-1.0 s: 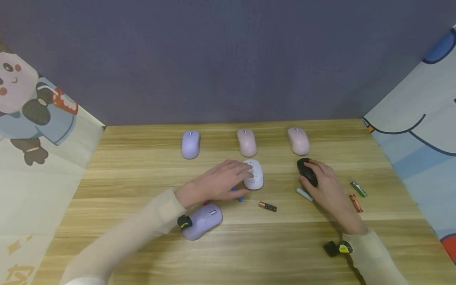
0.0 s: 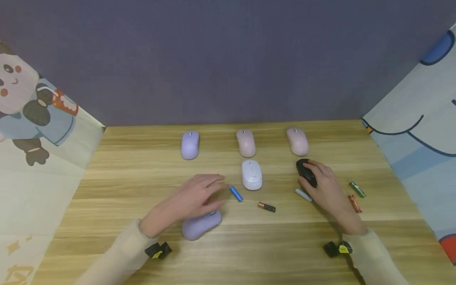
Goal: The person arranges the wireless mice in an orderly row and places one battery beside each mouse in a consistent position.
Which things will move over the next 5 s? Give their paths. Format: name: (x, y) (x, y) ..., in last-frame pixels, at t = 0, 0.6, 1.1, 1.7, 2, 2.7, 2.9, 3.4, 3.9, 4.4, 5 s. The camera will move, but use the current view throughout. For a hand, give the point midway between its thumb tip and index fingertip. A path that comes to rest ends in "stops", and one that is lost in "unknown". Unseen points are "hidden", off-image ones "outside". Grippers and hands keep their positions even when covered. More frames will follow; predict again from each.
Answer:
left hand: (226, 196) (217, 208) (213, 219) (212, 222) (211, 223) (212, 227) (212, 226) (213, 226) stops

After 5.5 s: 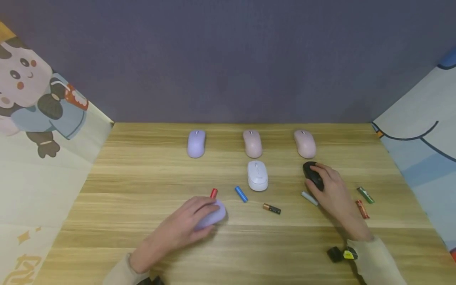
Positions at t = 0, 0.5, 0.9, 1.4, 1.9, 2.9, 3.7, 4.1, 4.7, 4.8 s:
purple wireless mouse: (209, 215) (205, 203) (200, 194) (194, 183) (193, 177) stops
left hand: (217, 220) (212, 206) (206, 196) (201, 184) (200, 178) (199, 173) (201, 179) stops

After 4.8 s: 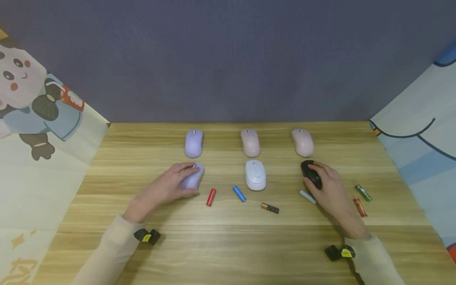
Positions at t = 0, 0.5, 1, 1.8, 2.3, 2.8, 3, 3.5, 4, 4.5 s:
right hand: (311, 173) (310, 174) (311, 173) (310, 173) (310, 173) (310, 173) (313, 173) (331, 174) (349, 178) (357, 183)

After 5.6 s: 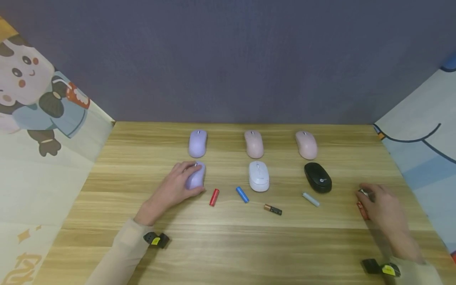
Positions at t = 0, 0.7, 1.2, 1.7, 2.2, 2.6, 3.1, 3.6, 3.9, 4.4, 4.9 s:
green battery: (367, 194) (367, 194) (366, 193) (361, 190) (349, 179) (343, 171) (334, 163) (328, 152) (326, 149) stops
right hand: (364, 192) (367, 192) (367, 192) (363, 190) (351, 179) (343, 169) (334, 160) (329, 149) (328, 146) stops

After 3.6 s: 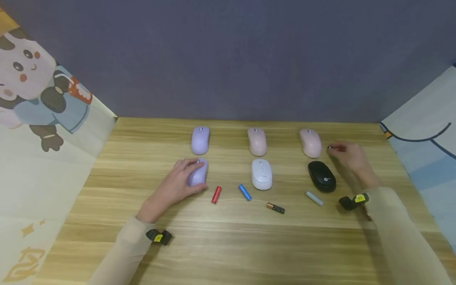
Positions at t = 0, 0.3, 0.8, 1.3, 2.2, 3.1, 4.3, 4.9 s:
right hand: (334, 148) (333, 145) (331, 143) (331, 142) (331, 142) (334, 144) (347, 158) (357, 170)

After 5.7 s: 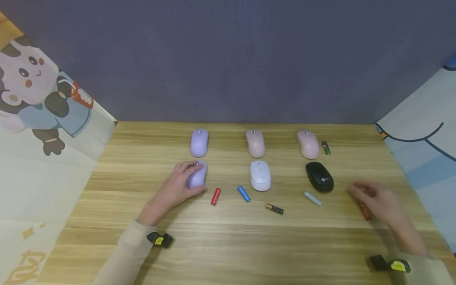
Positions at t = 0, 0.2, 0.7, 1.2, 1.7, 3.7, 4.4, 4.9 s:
red-orange patterned battery: (365, 211) (365, 211) (365, 211) (365, 211) (363, 203) (362, 191) (334, 166) (312, 153)
right hand: (358, 186) (358, 188) (356, 193) (358, 197) (362, 199) (363, 191) (334, 167) (312, 154)

